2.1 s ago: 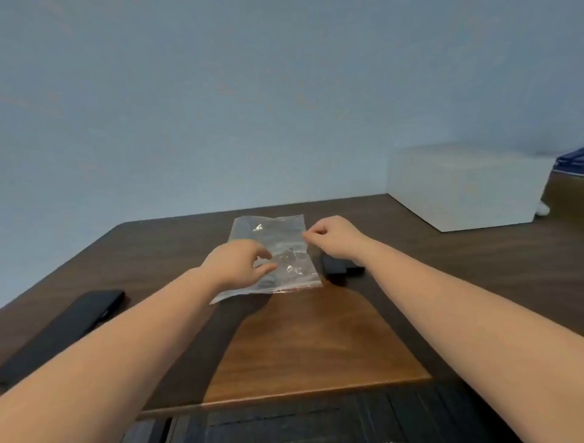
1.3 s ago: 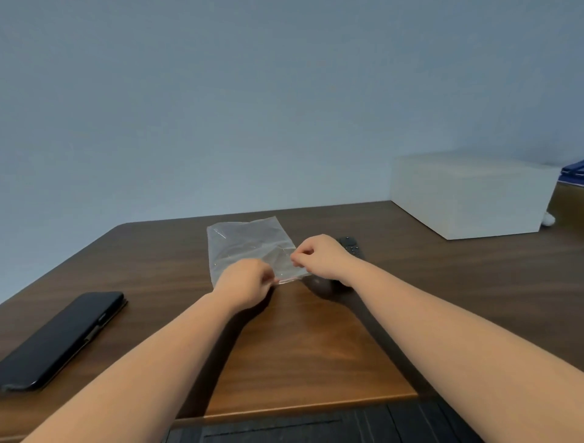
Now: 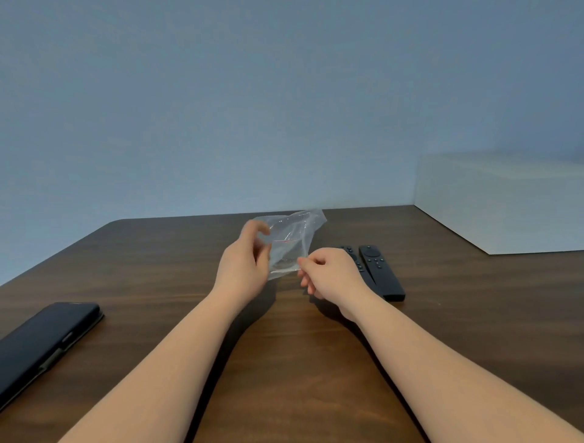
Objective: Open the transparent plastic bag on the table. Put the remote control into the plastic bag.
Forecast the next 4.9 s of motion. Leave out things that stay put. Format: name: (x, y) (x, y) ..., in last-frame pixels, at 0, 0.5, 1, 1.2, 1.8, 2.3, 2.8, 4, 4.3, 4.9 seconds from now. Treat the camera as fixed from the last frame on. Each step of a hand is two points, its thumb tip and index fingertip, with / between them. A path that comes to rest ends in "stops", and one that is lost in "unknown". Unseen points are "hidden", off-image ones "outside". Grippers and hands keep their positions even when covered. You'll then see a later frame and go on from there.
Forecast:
transparent zip plastic bag: (287, 241) (283, 243) (278, 234) (270, 230) (281, 249) (284, 242) (270, 247) (299, 246) (299, 247) (302, 252)
black remote control with many buttons: (359, 268) (359, 268) (352, 263) (350, 262) (343, 257) (337, 218) (293, 235) (287, 268) (285, 264) (279, 243)
slim black remote control: (381, 272) (381, 272) (381, 272) (381, 272) (381, 272) (381, 272) (381, 272) (381, 272) (381, 272) (371, 262)
left hand: (266, 244)/(270, 236) (258, 252)/(268, 243) (233, 256)/(244, 216) (213, 243)/(224, 216) (243, 250)/(256, 231) (264, 263)/(277, 247) (238, 254)/(245, 229) (279, 266)/(296, 246) (278, 267)/(296, 246) (278, 265)/(289, 242)
right hand: (302, 256)/(298, 276) (302, 256)/(297, 276) (317, 252)/(314, 272) (319, 254)/(330, 271) (331, 274)/(343, 257) (343, 229)/(344, 220) (304, 244)/(303, 238) (290, 288)/(298, 286) (289, 283)/(278, 276) (345, 238)/(342, 231)

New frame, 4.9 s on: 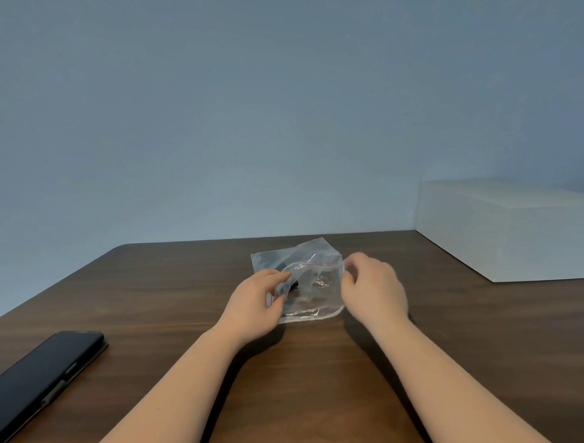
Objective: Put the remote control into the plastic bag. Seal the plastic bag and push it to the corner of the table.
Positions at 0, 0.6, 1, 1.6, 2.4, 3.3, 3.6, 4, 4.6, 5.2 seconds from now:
transparent zip plastic bag: (306, 280) (305, 281) (295, 283) (300, 275) (297, 274) (299, 277) (301, 275) (302, 268) (307, 268) (299, 269)
slim black remote control: (379, 294) (366, 286) (321, 257) (304, 292) (304, 279) (305, 276) (300, 271) stops
left hand: (282, 293)/(293, 270) (281, 300)/(291, 261) (291, 306)/(286, 255) (292, 307)/(294, 257) (290, 306)/(302, 257) (290, 310)/(299, 262) (310, 320)/(307, 273) (285, 294)/(295, 286) (279, 274)/(274, 280) (286, 280)/(286, 279)
right hand: (348, 267)/(345, 259) (376, 298)/(369, 275) (320, 272)/(314, 242) (305, 301)/(307, 295) (316, 288)/(313, 287) (313, 295)/(316, 301) (317, 302)/(309, 297) (350, 256)/(347, 234) (377, 252)/(370, 267) (292, 274)/(288, 265)

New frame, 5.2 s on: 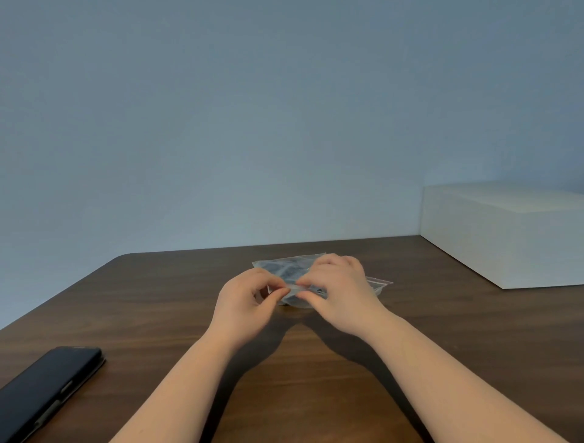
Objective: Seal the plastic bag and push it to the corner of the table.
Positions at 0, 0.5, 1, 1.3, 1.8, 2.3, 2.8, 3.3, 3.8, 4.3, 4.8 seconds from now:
transparent zip plastic bag: (301, 279) (299, 280) (299, 280) (298, 281) (297, 281) (304, 278) (307, 282) (309, 291) (305, 297) (342, 281) (398, 266)
black remote control with many buttons: (281, 277) (281, 277) (281, 277) (281, 277) (281, 277) (281, 277) (281, 277) (281, 277) (288, 277) (332, 258) (394, 242)
slim black remote control: (301, 278) (301, 278) (301, 278) (301, 278) (301, 278) (301, 278) (301, 278) (301, 278) (306, 277) (347, 262) (405, 247)
left hand: (288, 291)/(288, 290) (283, 287)/(286, 284) (285, 288)/(288, 290) (285, 289)/(290, 291) (278, 286)/(281, 290) (263, 281)/(267, 285) (263, 286)/(265, 292) (272, 280)/(267, 304) (307, 316)/(290, 286) (341, 293)/(330, 274) (397, 274)/(388, 260)
right hand: (294, 284)/(290, 275) (300, 278)/(294, 276) (292, 283)/(288, 280) (292, 283)/(288, 282) (309, 280)/(304, 283) (350, 267)/(346, 273) (363, 268)/(370, 280) (352, 264)/(346, 270) (337, 307)/(327, 296) (371, 289)/(361, 288) (428, 273)/(419, 276)

